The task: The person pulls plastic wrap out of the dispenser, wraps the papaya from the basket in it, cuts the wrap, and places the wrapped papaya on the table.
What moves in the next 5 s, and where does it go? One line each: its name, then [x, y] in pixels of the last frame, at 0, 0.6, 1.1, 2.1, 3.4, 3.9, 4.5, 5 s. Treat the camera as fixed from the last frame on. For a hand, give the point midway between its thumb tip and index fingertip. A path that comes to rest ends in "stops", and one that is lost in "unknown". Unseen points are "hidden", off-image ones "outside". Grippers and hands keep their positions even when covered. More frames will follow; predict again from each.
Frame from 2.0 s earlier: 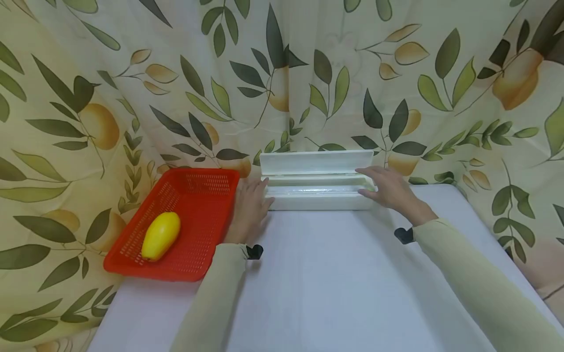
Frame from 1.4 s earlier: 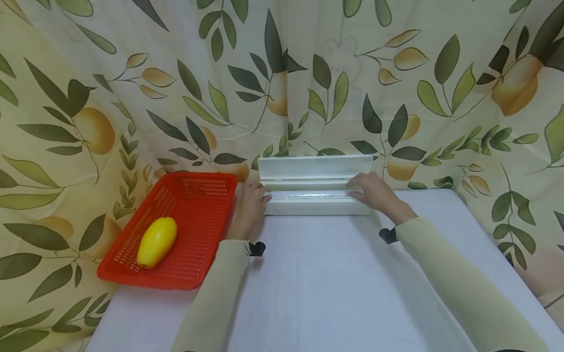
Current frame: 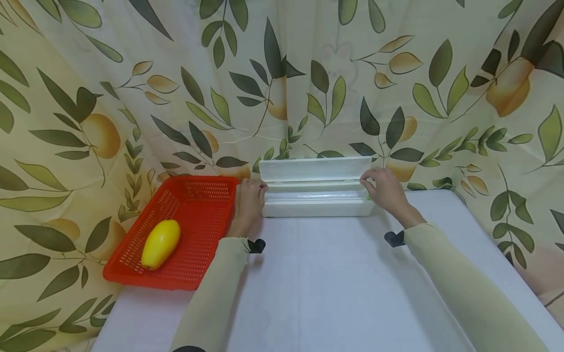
clear plastic wrap sheet: [315, 195] [316, 192] [316, 189] [317, 182] [317, 175] stops
left hand: [277, 187] [276, 181] [275, 176] [273, 169] [265, 156] [263, 153] [261, 151] [259, 149]
right hand: [372, 182] [375, 177] [377, 171] [384, 163] [392, 151] [396, 149] [400, 146] [404, 143]

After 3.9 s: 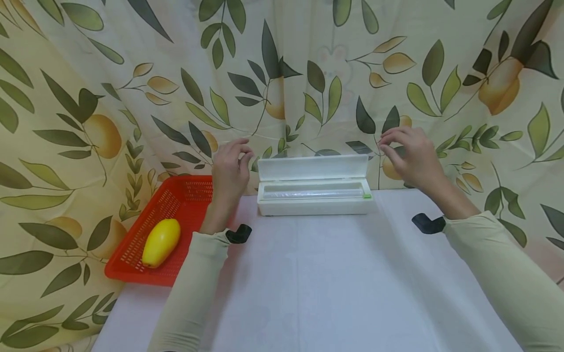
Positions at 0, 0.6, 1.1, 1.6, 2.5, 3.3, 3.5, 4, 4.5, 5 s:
clear plastic wrap sheet: [316, 171] [316, 171] [316, 169] [317, 167] [318, 161] [319, 156] [319, 155] [321, 155] [323, 162] [321, 194]
left hand: [261, 151] [259, 149] [257, 147] [254, 144] [250, 133] [243, 123] [242, 122] [241, 121] [236, 136] [234, 193]
right hand: [390, 147] [394, 144] [398, 140] [404, 135] [410, 123] [419, 111] [422, 109] [429, 109] [439, 122] [434, 188]

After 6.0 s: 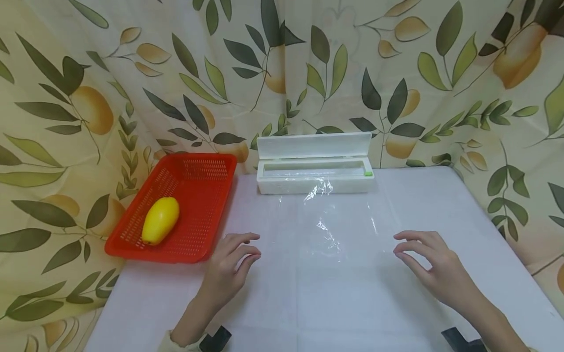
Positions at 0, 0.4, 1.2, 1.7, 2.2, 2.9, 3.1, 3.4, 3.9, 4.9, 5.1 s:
clear plastic wrap sheet: [323, 221] [321, 233] [322, 242] [323, 246] [322, 248] stops
left hand: [270, 255] [273, 277] [272, 296] [273, 301] [274, 301] [264, 279] [255, 257] [235, 234] [205, 204] [179, 205] [178, 212]
right hand: [406, 256] [405, 282] [396, 302] [395, 305] [391, 299] [388, 294] stops

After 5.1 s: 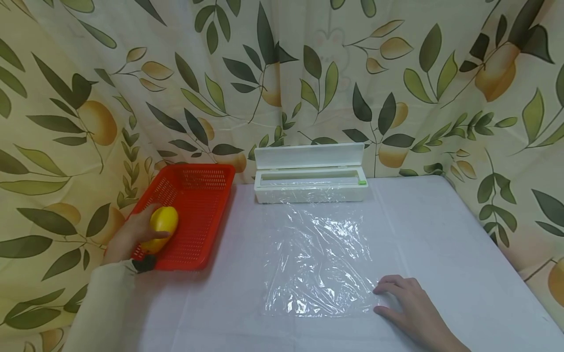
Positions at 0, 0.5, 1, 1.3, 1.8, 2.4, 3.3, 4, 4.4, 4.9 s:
yellow papaya: [160, 229] [168, 228] [170, 229] [170, 229] [168, 205] [198, 229] [197, 230] [186, 188] [229, 192] [279, 205]
left hand: [176, 220] [184, 221] [186, 219] [187, 221] [183, 200] [201, 217] [214, 222] [199, 182] [238, 192] [288, 208]

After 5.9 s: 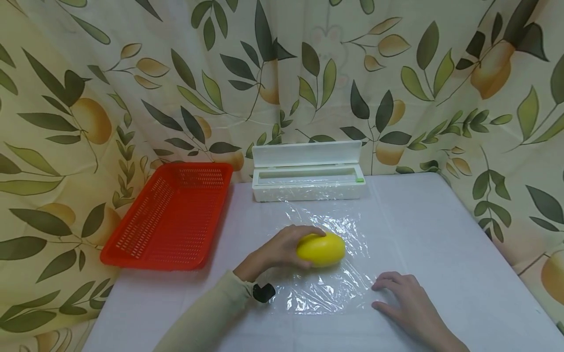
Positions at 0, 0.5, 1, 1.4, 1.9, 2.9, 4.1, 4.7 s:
left hand: [328, 250] [332, 254] [333, 249] [333, 252] [333, 252] [331, 252] [279, 300] [276, 304]

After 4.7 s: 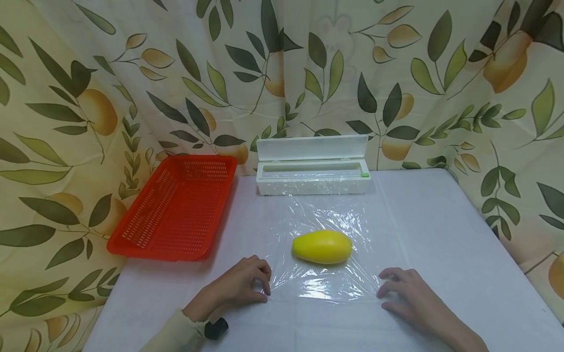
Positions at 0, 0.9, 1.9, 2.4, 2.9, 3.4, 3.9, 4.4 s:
clear plastic wrap sheet: [322, 247] [322, 241] [325, 227] [323, 226] [322, 225] [322, 225] stops
left hand: [279, 297] [278, 274] [300, 229] [315, 220] [320, 221] [316, 223] [319, 229] [318, 233]
right hand: [389, 302] [394, 284] [377, 235] [364, 226] [356, 225] [356, 228] [354, 231] [351, 235]

